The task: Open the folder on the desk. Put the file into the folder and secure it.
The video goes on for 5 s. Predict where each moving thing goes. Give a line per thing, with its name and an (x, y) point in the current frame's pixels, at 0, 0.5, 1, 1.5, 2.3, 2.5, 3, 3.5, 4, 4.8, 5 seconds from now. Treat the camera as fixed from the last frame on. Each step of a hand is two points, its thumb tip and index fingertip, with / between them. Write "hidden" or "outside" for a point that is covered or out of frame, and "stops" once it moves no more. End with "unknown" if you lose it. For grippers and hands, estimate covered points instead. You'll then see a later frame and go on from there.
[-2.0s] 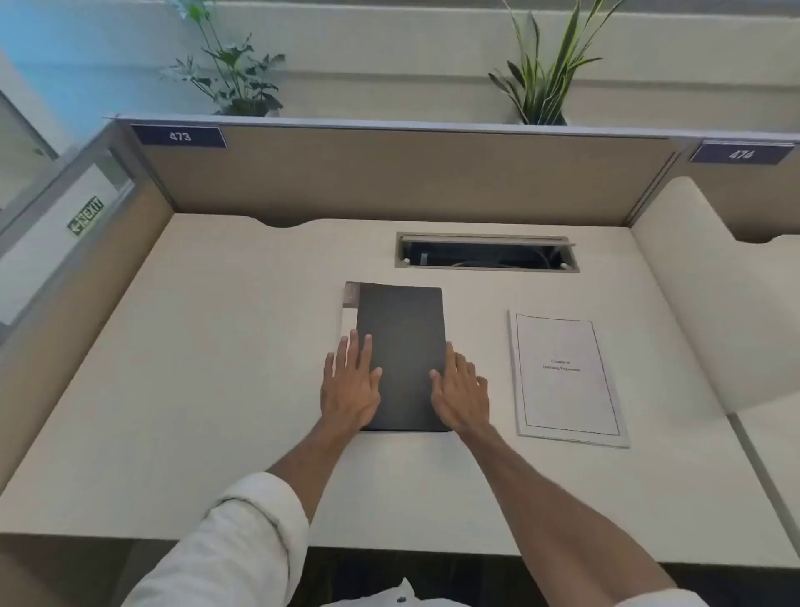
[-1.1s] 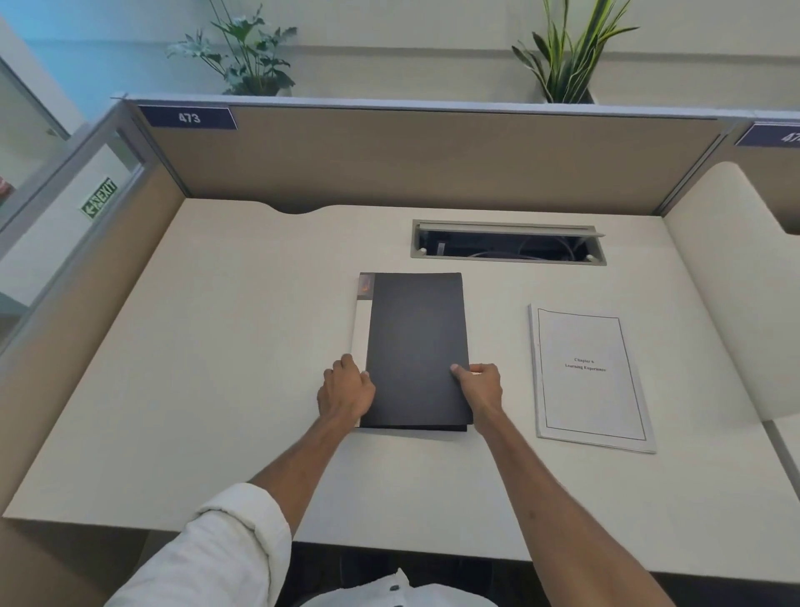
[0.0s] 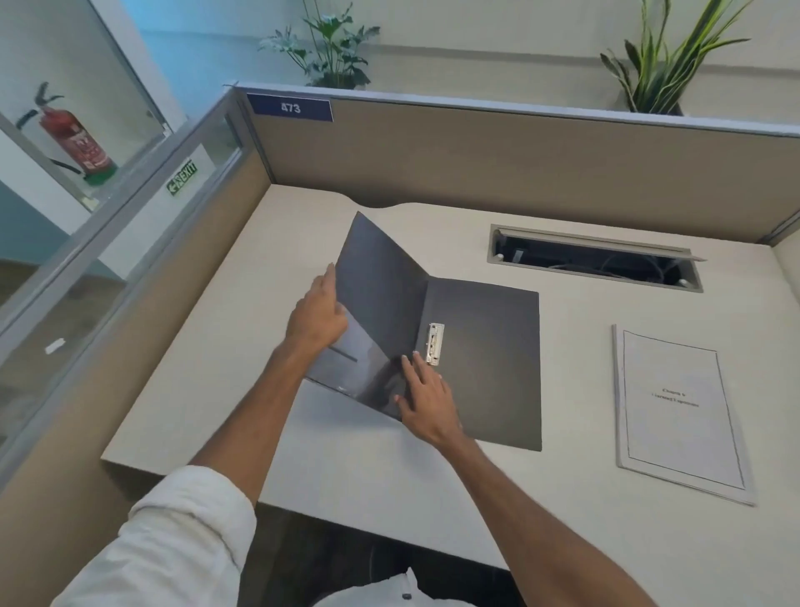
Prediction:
left hand: (337, 306)/(334, 267) (354, 361)/(333, 324) (404, 359)/(392, 320) (430, 355)/(417, 319) (431, 339)/(433, 323) (435, 351)/(443, 343) (433, 308)/(432, 310) (436, 325)/(440, 296) (495, 334)/(490, 303) (633, 400)/(612, 381) (640, 409)/(617, 382)
right hand: (398, 393)/(407, 353) (391, 404)/(400, 369) (456, 383)/(460, 348) (477, 378)/(487, 345) (476, 378)/(486, 346) (477, 378)/(486, 346) (477, 378)/(486, 347) (477, 377)/(486, 346) (534, 389)/(547, 351) (742, 433)/(749, 416) (735, 431)/(751, 431)

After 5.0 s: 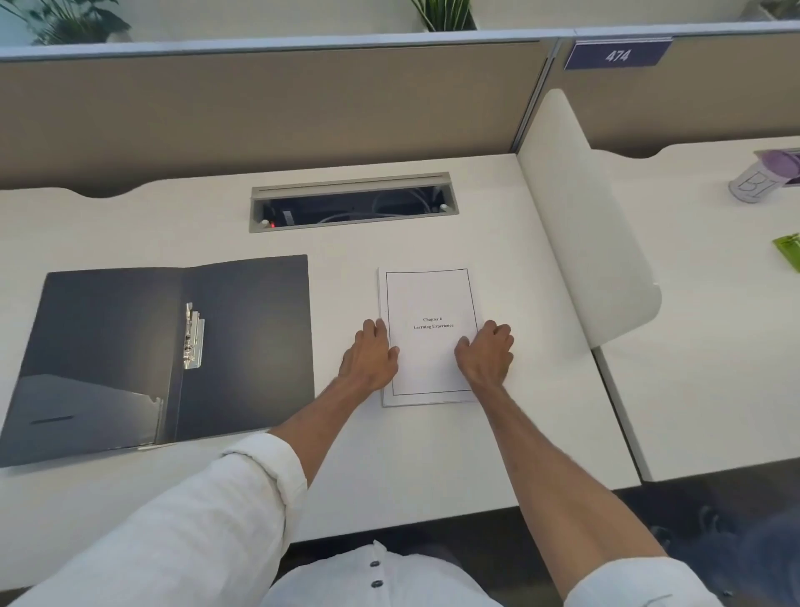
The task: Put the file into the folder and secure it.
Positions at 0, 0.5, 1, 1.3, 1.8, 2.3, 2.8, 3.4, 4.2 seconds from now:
stack of white printed papers: (431, 334) (432, 331) (395, 310) (318, 315) (260, 339) (248, 342) (248, 342) (248, 342) (240, 342)
left hand: (392, 348)/(377, 326) (392, 346)/(378, 324) (335, 327)/(333, 317) (251, 336)/(251, 325) (162, 373)/(181, 366) (158, 378)/(176, 371) (165, 384)/(181, 380) (172, 384)/(182, 382) (181, 392)/(173, 371)
right hand: (470, 342)/(486, 337) (478, 336)/(480, 335) (437, 317)/(440, 306) (357, 319)/(368, 303) (295, 339)/(303, 331) (279, 338)/(294, 325) (272, 336)/(298, 328) (283, 348)/(301, 334) (302, 335)/(307, 334)

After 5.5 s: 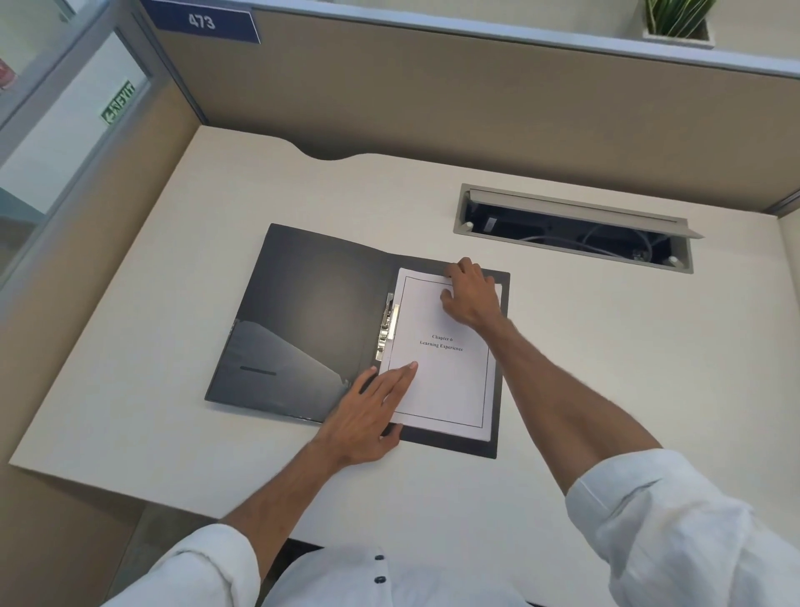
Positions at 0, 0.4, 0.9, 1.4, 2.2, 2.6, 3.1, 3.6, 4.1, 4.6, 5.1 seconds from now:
left hand: (399, 424)/(409, 366) (400, 424)/(412, 367) (373, 371)/(376, 353) (368, 371)/(376, 375) (360, 365)/(366, 382) (370, 333)/(368, 306) (377, 319)/(388, 288) (376, 313)/(390, 291) (375, 330)/(379, 324) (373, 342)/(378, 316) (382, 349)/(369, 308)
right hand: (452, 290)/(453, 276) (451, 289)/(453, 277) (493, 308)/(493, 293) (509, 378)/(503, 367) (503, 376)/(502, 371) (450, 366)/(454, 326) (433, 366)/(441, 322) stops

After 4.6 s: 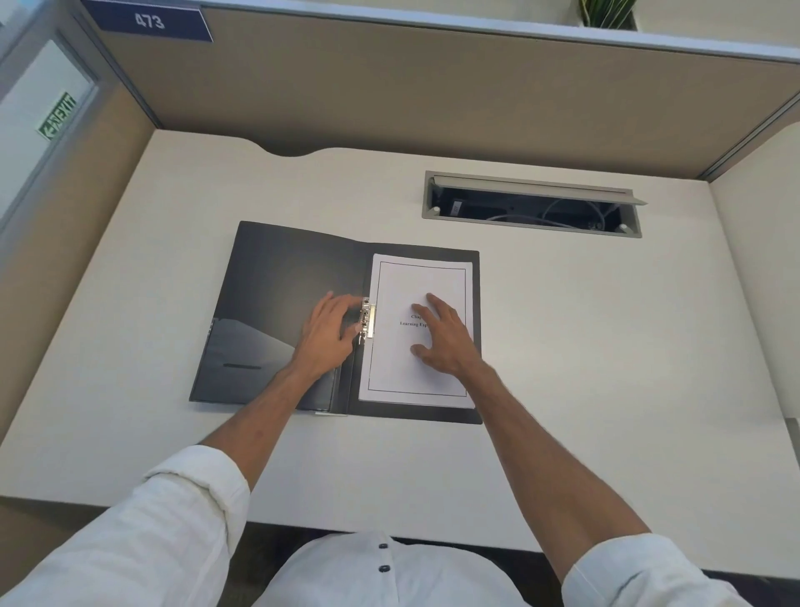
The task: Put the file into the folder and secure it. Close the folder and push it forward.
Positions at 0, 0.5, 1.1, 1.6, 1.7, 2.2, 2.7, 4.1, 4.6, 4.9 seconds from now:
dark grey clip folder: (349, 322) (349, 322) (349, 322) (349, 327) (348, 327) (347, 328) (415, 331) (410, 322) (350, 284) (351, 252)
left hand: (355, 326)/(357, 301) (364, 333)/(348, 294) (322, 328)/(312, 296) (242, 326)/(215, 307) (230, 325)/(207, 305) (217, 291)/(239, 265) (405, 336)/(410, 297) (380, 364)/(371, 325) (322, 323)/(314, 286) (322, 288)/(317, 254)
right hand: (415, 345)/(419, 303) (414, 345)/(419, 304) (414, 345)/(416, 303) (327, 373)/(320, 329) (319, 376)/(314, 332) (308, 356)/(322, 320) (459, 290)/(426, 300) (429, 381)/(429, 339) (368, 336)/(369, 298) (366, 302)/(368, 265)

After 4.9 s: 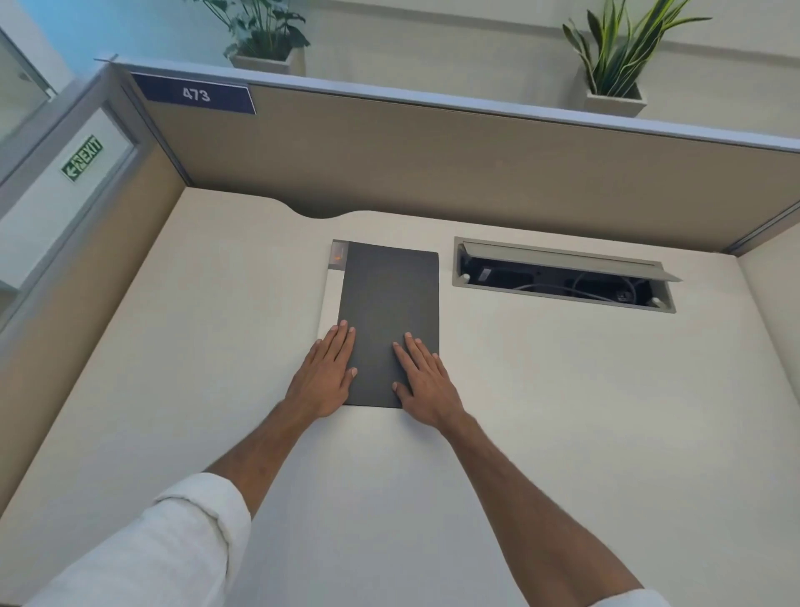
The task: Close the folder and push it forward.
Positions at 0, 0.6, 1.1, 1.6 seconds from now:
dark grey clip folder: (382, 323) (393, 281) (396, 276) (397, 276)
left hand: (352, 362)/(347, 325) (363, 316)/(359, 282) (367, 310)/(363, 276) (369, 306)/(365, 277)
right hand: (398, 379)/(401, 339) (405, 332)/(409, 296) (406, 325)/(412, 291) (410, 325)/(412, 289)

